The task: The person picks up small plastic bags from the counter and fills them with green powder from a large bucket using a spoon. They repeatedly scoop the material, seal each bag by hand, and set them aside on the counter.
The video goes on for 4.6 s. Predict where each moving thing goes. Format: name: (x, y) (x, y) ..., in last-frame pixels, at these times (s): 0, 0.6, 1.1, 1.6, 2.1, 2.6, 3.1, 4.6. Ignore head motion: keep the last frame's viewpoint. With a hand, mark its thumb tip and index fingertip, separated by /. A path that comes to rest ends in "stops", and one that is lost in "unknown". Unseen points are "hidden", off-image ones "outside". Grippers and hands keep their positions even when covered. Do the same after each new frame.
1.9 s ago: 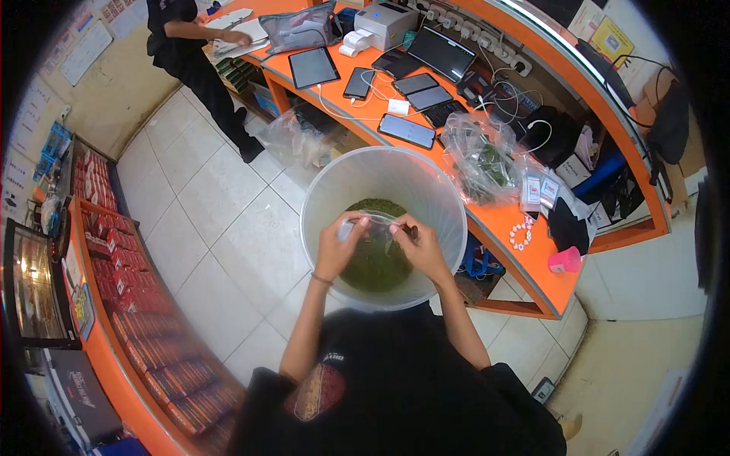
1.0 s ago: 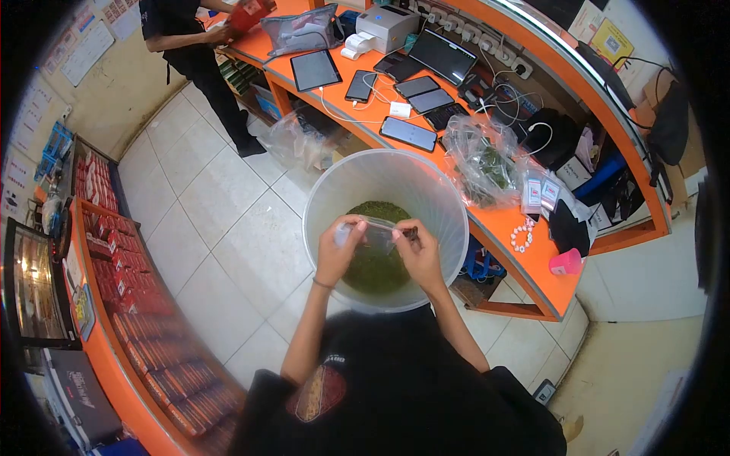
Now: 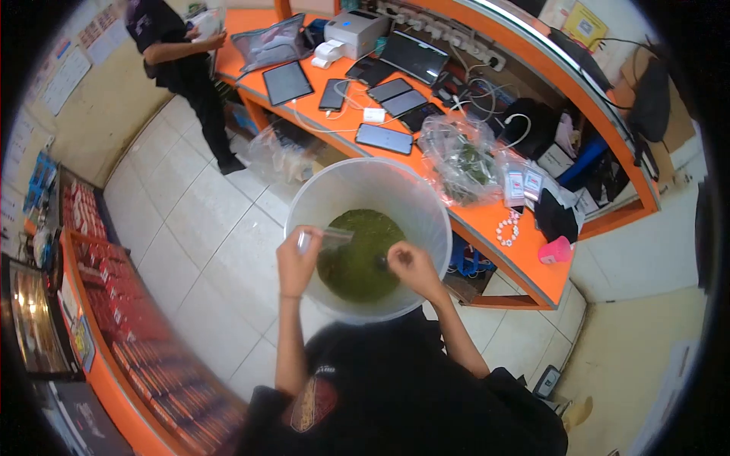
black long-handled spoon: (391, 260) (404, 253) (399, 253) (407, 250) (400, 253) (388, 253) (385, 251) (353, 258)
stack of small empty plastic bags: (303, 242) (390, 223) (356, 246) (334, 236) (351, 251) (365, 255) (344, 247) (302, 241)
small clear zip bag: hidden hidden hidden (364, 238) (363, 237) (375, 249) (367, 238) (321, 229)
left hand: (318, 231)/(316, 231) (407, 212)/(401, 187) (372, 239)/(362, 213) (350, 243)/(343, 220) (370, 246)/(369, 249) (370, 254)/(358, 252) (358, 246)/(350, 242) (330, 235)/(302, 210)
right hand: (389, 257)/(392, 254) (390, 250)/(391, 250) (374, 251)/(370, 251) (382, 245)/(383, 248) (373, 250)/(377, 254) (376, 258)/(383, 256) (376, 252)/(380, 236) (359, 226)/(356, 242)

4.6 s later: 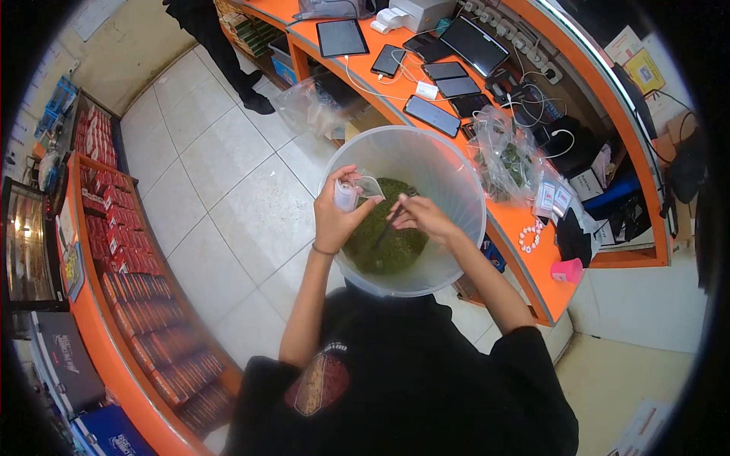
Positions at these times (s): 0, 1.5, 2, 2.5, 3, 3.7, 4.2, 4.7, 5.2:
black long-handled spoon: (387, 227) (408, 186) (392, 182) (372, 234) (454, 196) (431, 228) (415, 208) (419, 210) (417, 202)
stack of small empty plastic bags: (344, 196) (375, 201) (355, 193) (353, 191) (367, 196) (370, 200) (385, 213) (370, 205) (367, 207)
small clear zip bag: (367, 188) (387, 193) (366, 185) (363, 180) (380, 189) (384, 193) (398, 208) stops
left hand: (375, 197)/(352, 164) (393, 203)/(379, 169) (382, 188)/(362, 163) (384, 187)/(354, 156) (389, 195)/(371, 164) (396, 204)/(378, 173) (404, 218)/(396, 185) (397, 205)/(392, 196) (392, 200)/(389, 201)
right hand: (400, 195)/(393, 211) (398, 183)/(399, 190) (388, 171)/(388, 178) (373, 203)/(370, 206) (494, 187)/(482, 186) (438, 231)/(439, 220) (401, 198)/(409, 195) (409, 215)/(411, 215) (415, 214)/(417, 212)

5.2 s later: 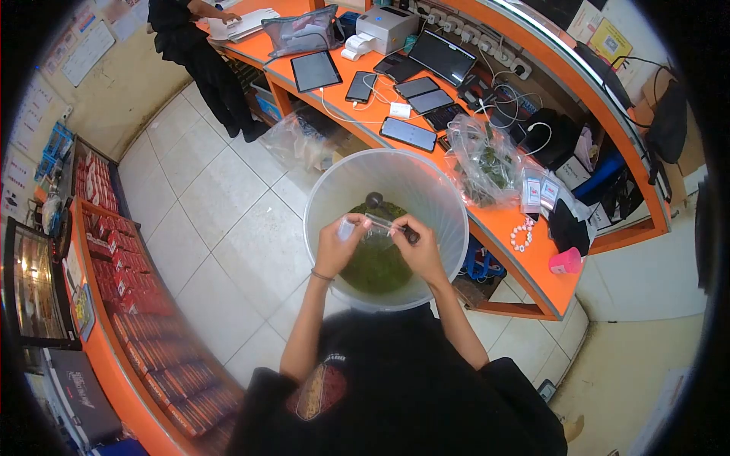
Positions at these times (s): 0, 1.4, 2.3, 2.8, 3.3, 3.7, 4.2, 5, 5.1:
black long-handled spoon: (392, 219) (406, 254) (426, 236) (410, 244) (416, 238) (407, 247) (403, 239) (412, 227) (410, 226)
stack of small empty plastic bags: (346, 229) (452, 172) (356, 225) (385, 238) (372, 239) (383, 245) (368, 240) stops
small clear zip bag: (379, 230) (473, 183) hidden hidden hidden hidden hidden hidden hidden
small clear zip bag: hidden hidden (389, 223) (384, 227) (394, 227) (398, 237) (391, 217) (390, 238) (386, 237)
left hand: (367, 220)/(366, 221) (467, 178)/(463, 150) (364, 210)/(355, 198) (391, 232)/(384, 231) (396, 232)/(392, 232) (393, 243)/(383, 240) (386, 231)/(377, 233) (394, 246)/(392, 214) (395, 248)/(387, 210)
right hand: (392, 230)/(394, 228) (400, 255)/(400, 252) (405, 228)/(406, 231) (395, 231)/(400, 234) (399, 229)/(397, 230) (395, 240)/(398, 245) (389, 232)/(399, 221) (398, 226)/(403, 208) (395, 227)/(400, 209)

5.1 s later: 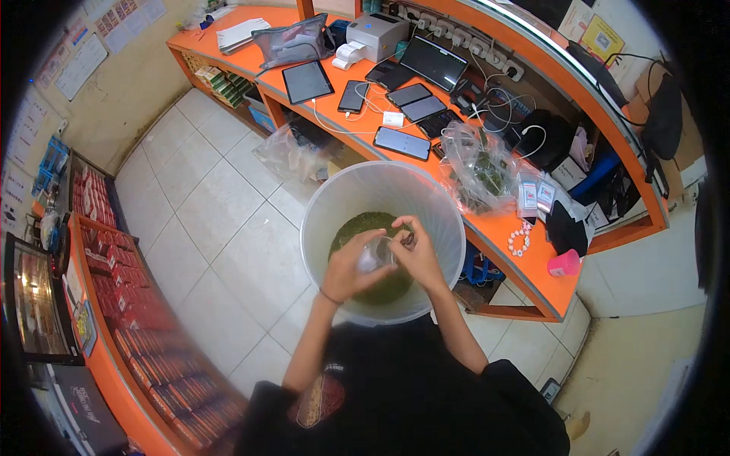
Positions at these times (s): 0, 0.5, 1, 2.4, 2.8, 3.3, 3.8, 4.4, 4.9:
black long-handled spoon: (406, 241) (360, 231) (362, 264) (339, 254) (361, 245) (403, 225) (380, 233) (394, 232) (384, 233)
stack of small empty plastic bags: (367, 261) (310, 244) (305, 243) (305, 241) (304, 241) (313, 241) (340, 241) (341, 241) (354, 248)
small clear zip bag: (382, 253) (320, 226) (314, 225) (314, 224) (313, 224) (321, 224) (348, 232) (351, 233) (363, 237)
left hand: (391, 264)/(382, 227) (334, 229)/(309, 208) (327, 227)/(301, 206) (324, 224)/(297, 205) (325, 225)/(300, 208) (335, 227)/(306, 206) (362, 240)/(331, 202) (362, 243)/(334, 204) (371, 249)/(356, 207)
right hand: (391, 242)/(396, 224) (356, 220)/(362, 224) (364, 238)/(361, 252) (335, 241)/(336, 248) (368, 220)/(363, 230) (433, 201)/(420, 207) (401, 263)/(400, 252) (399, 268)/(399, 254) (369, 232)/(374, 230)

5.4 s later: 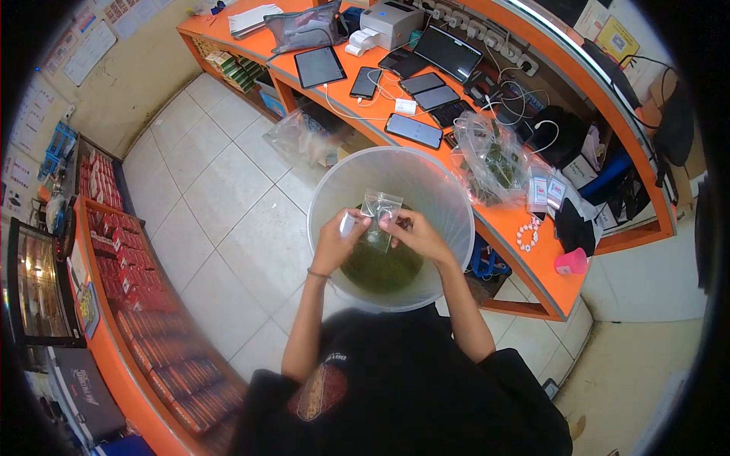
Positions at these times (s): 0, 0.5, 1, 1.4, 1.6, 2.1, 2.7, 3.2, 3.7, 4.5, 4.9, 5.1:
black long-handled spoon: (397, 233) (398, 239) (405, 235) (414, 231) (407, 220) (398, 226) (410, 258) (414, 237) (414, 239) (428, 236) (421, 240) (417, 242)
stack of small empty plastic bags: (347, 225) (346, 225) (345, 224) (340, 229) (338, 231) (357, 241) (376, 203) (410, 205) (382, 230) (364, 219) (372, 232) (377, 235)
small clear zip bag: (381, 210) (386, 222) (378, 225) (377, 221) (377, 228) (383, 234) (401, 214) hidden hidden hidden hidden hidden
small clear zip bag: hidden hidden hidden hidden hidden hidden hidden hidden hidden (397, 221) (404, 220) (412, 220)
left hand: (369, 217)/(364, 215) (366, 213)/(365, 217) (363, 214)/(363, 221) (358, 211)/(359, 208) (359, 215)/(358, 213) (379, 230)/(377, 228) (386, 201)/(379, 198) (427, 192)/(426, 172) (397, 214)/(394, 194) (364, 223)/(369, 199) (393, 229)/(385, 210) (399, 234)/(393, 231)
right hand: (383, 219)/(380, 222) (396, 209)/(392, 222) (391, 219)/(388, 232) (397, 220)/(396, 217) (397, 224)/(397, 221) (388, 234)/(390, 232) (404, 258)/(407, 257) (420, 226)/(417, 227) (397, 230)/(396, 229) (418, 226)/(419, 225) (403, 233)/(404, 234) (401, 236)/(402, 240)

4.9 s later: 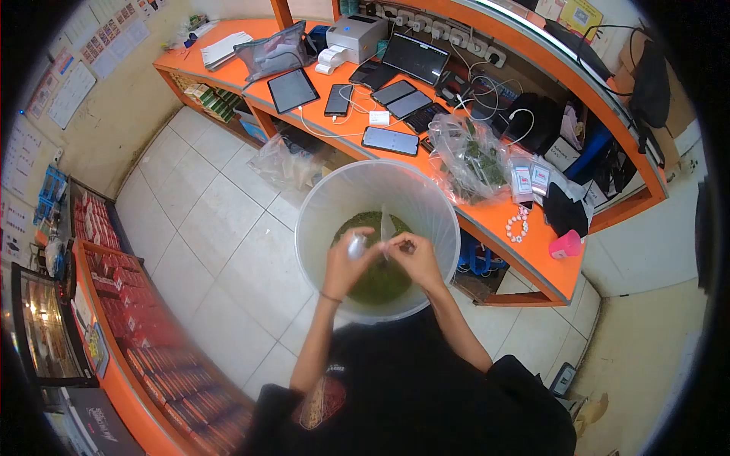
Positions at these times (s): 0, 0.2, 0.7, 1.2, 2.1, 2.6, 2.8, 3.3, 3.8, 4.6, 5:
black long-handled spoon: (405, 247) (401, 250) (394, 252) (391, 242) (346, 238) (358, 237) (386, 230) (370, 230) (395, 252) (381, 221) (392, 233)
stack of small empty plastic bags: (356, 246) (361, 248) (370, 248) (362, 248) (301, 238) (300, 240) (302, 239) (334, 237) (336, 237) (341, 245) (327, 241)
small clear zip bag: (386, 230) (393, 229) (378, 239) (373, 231) (317, 223) (313, 224) (318, 225) (342, 229) (347, 229) (369, 241) (361, 241)
left hand: (376, 241)/(366, 224) (382, 245)/(377, 242) (376, 248)/(364, 249) (368, 240)/(365, 229) (331, 227)/(296, 205) (328, 228)/(295, 206) (330, 228)/(299, 207) (355, 237)/(329, 208) (361, 239)/(324, 198) (362, 245)/(355, 234) (347, 228)/(348, 231)
right hand: (387, 243)/(387, 244) (385, 247)/(387, 250) (384, 247)/(390, 246) (385, 237)/(391, 224) (347, 236)/(347, 235) (368, 214)/(362, 224) (413, 200)/(403, 206) (392, 245)/(389, 236) (400, 251)/(399, 247) (376, 226)/(379, 224) (374, 231)/(374, 232)

